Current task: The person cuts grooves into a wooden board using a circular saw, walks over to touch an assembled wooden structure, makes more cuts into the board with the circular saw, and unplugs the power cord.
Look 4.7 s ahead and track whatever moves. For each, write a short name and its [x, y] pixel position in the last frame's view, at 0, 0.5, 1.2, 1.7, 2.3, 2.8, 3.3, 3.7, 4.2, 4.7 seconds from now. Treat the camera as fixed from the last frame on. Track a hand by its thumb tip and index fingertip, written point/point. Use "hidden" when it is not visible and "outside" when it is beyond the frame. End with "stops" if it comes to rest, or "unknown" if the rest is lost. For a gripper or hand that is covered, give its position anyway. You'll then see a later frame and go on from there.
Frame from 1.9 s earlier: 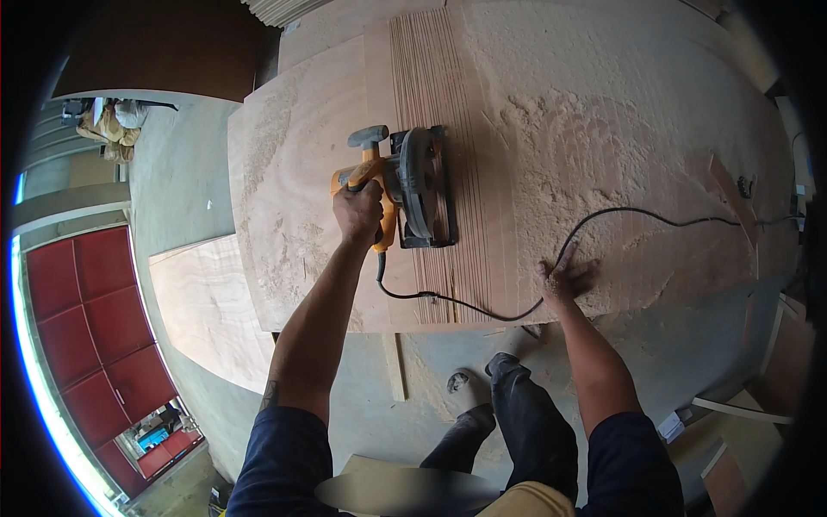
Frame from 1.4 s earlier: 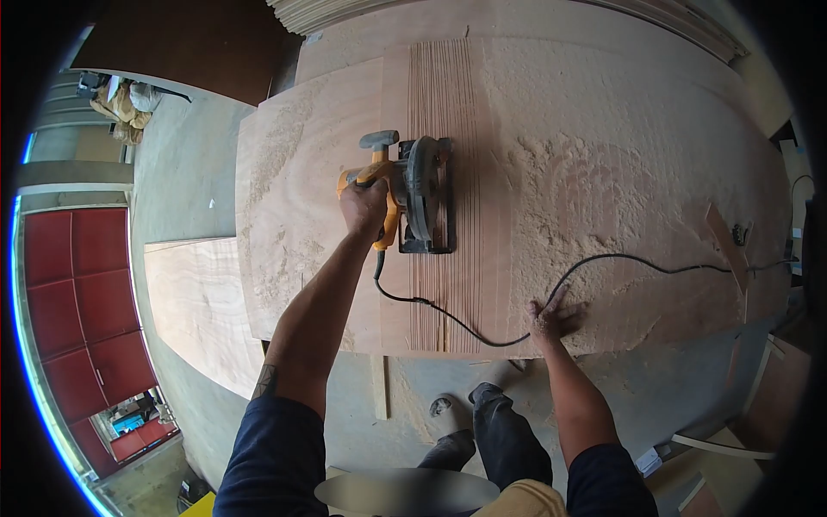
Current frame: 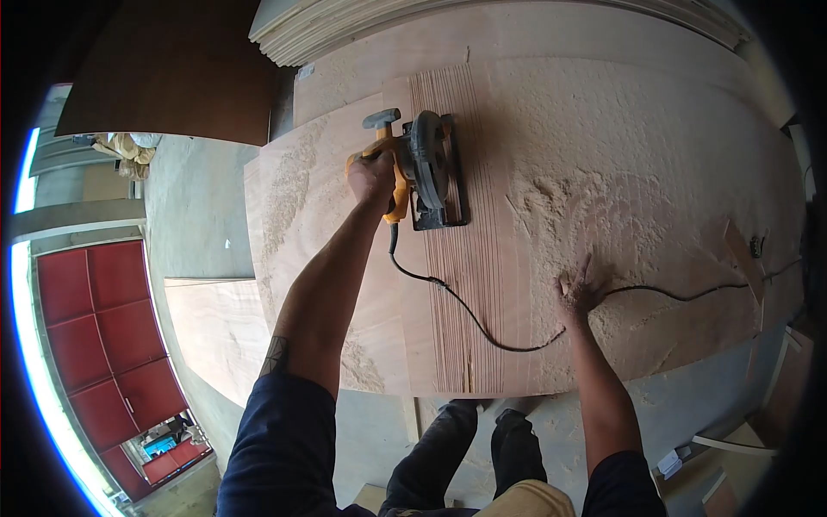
orange and grey corded circular saw: [411, 171] [408, 135] [402, 93] [403, 69] [366, 83] [331, 331] [332, 373] stops
left hand: [388, 153]/[383, 162] [380, 118]/[380, 125] [381, 73]/[377, 86] [376, 45]/[376, 54] [335, 82]/[338, 86] [301, 350]/[305, 347] [311, 399]/[317, 401] [364, 461]/[359, 459] outside outside
right hand: [556, 281]/[590, 256] [536, 191]/[554, 203] [533, 193]/[550, 211] [535, 195]/[555, 217] [533, 189]/[549, 207] [549, 215]/[578, 201] [676, 429]/[670, 436] [690, 445]/[684, 449] [730, 459]/[735, 425] outside

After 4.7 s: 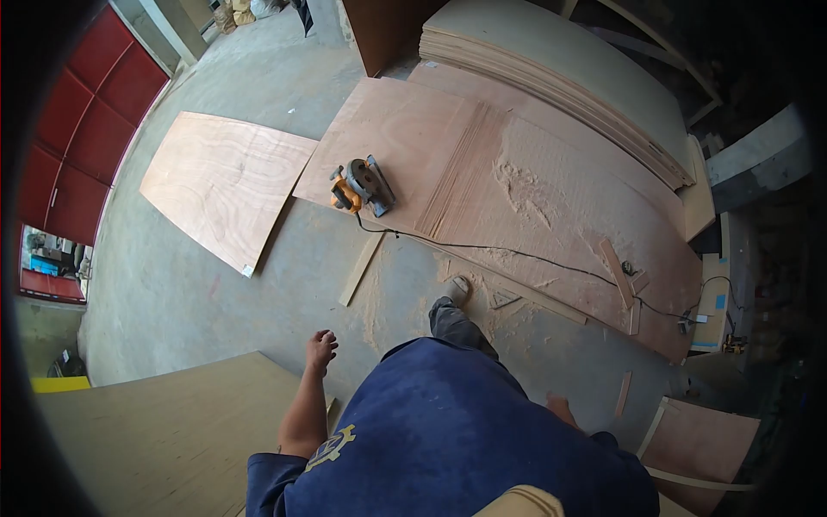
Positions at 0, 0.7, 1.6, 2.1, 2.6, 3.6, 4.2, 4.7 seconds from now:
left hand: [332, 334]/[332, 332] [340, 414]/[340, 409] [384, 461]/[383, 457] [351, 493]/[351, 489] [350, 507]/[351, 503] outside outside outside
right hand: [546, 399]/[551, 393] [567, 324]/[564, 328] [593, 416]/[590, 420] [540, 462]/[544, 460] [554, 463]/[560, 456] [497, 451]/[500, 442] outside outside

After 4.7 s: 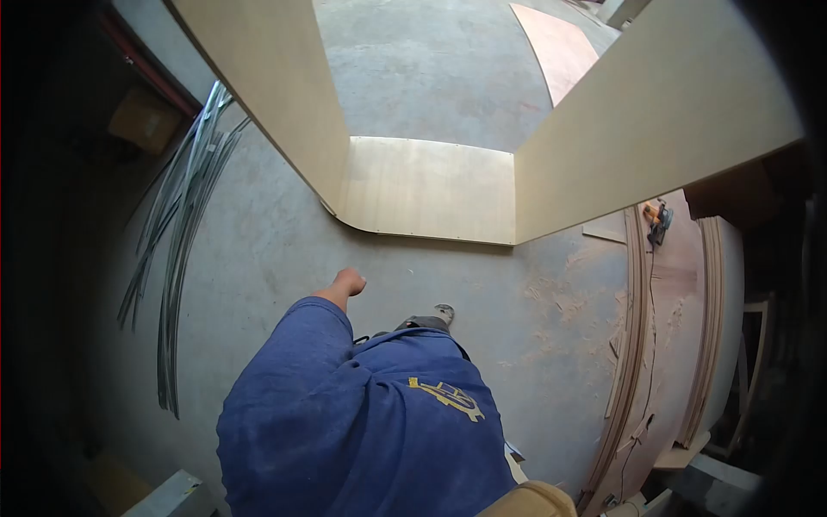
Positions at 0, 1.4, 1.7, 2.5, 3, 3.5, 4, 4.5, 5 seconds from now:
left hand: [364, 281]/[355, 282] [210, 257]/[210, 257] [238, 253]/[243, 251] [232, 264]/[232, 265] [283, 272]/[283, 272] [350, 301]/[347, 299] [484, 277]/[475, 276] [633, 332]/[626, 326] [697, 325]/[691, 325]
right hand: [503, 479]/[507, 483] [339, 472]/[341, 471] [323, 476]/[326, 475] [265, 460]/[268, 460] [301, 468]/[301, 466] [386, 486]/[384, 484] [437, 472]/[434, 470] [543, 449]/[535, 449] [654, 382]/[643, 379]

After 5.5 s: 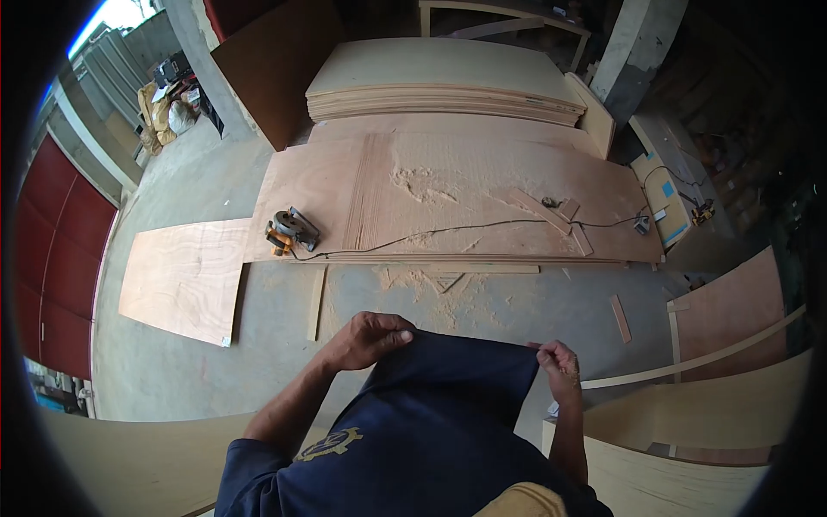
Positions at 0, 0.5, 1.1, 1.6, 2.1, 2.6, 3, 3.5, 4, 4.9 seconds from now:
orange and grey corded circular saw: [292, 233] [292, 233] [292, 233] [292, 233] [292, 233] [292, 228] [314, 231] [362, 242] stops
left hand: [410, 333]/[410, 335] [246, 204]/[284, 212] [355, 301]/[354, 304] [313, 285]/[320, 297] [275, 250]/[271, 262] [278, 230]/[280, 231] [301, 232]/[302, 233] [357, 238]/[355, 242] stops
right hand: [538, 352]/[537, 354] [599, 384]/[591, 414] [440, 330]/[445, 335] [418, 285]/[423, 287] [378, 264]/[386, 258] [388, 239]/[389, 237] [418, 244]/[435, 234] [425, 251]/[439, 238] stops

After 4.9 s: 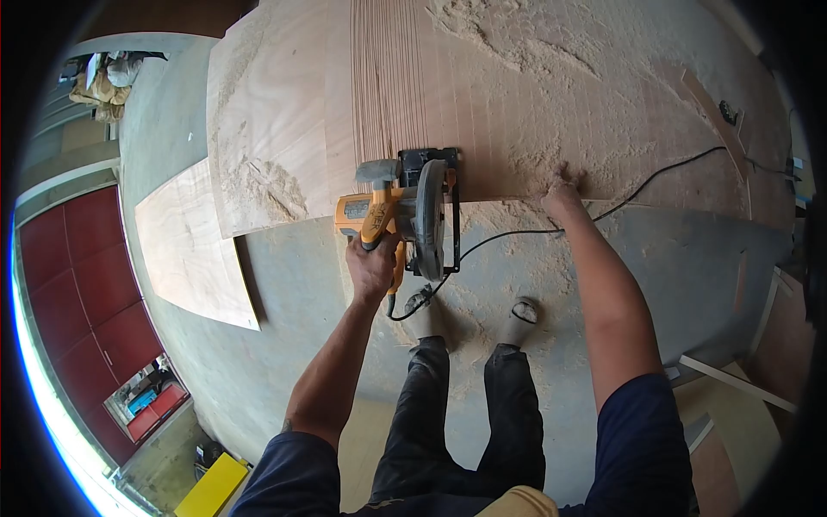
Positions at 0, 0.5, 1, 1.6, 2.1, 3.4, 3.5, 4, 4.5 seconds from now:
orange and grey corded circular saw: [406, 217] [402, 192] [398, 142] [393, 87] [393, 42] outside outside outside outside
left hand: [394, 235]/[393, 240] [389, 201]/[383, 203] [381, 139]/[376, 144] [376, 69]/[370, 79] [375, 21]/[370, 32] outside outside outside outside
right hand: [538, 198]/[562, 161] [538, 198]/[561, 159] [537, 201]/[562, 163] [531, 198]/[544, 168] [531, 194]/[555, 167] [519, 33]/[567, 49] [518, 32]/[573, 51] [524, 27]/[587, 41] unknown

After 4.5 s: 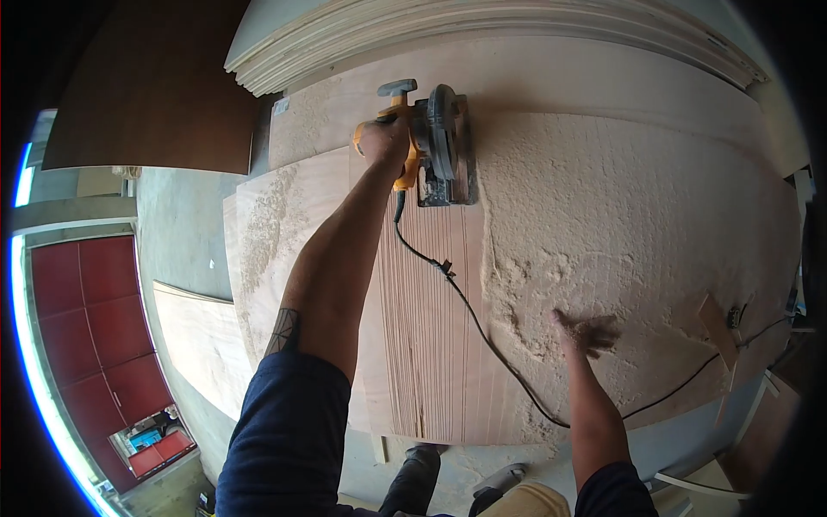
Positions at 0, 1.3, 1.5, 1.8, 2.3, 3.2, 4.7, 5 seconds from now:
orange and grey corded circular saw: [424, 143] [391, 384] [395, 489] [423, 500] [432, 489] [430, 463] [429, 333] [430, 295]
left hand: [403, 117]/[396, 129] [347, 399]/[346, 385] [364, 505]/[361, 493] [403, 511]/[402, 506] [424, 499]/[421, 495] [418, 474]/[414, 464] [402, 327]/[402, 324] [407, 282]/[402, 278]

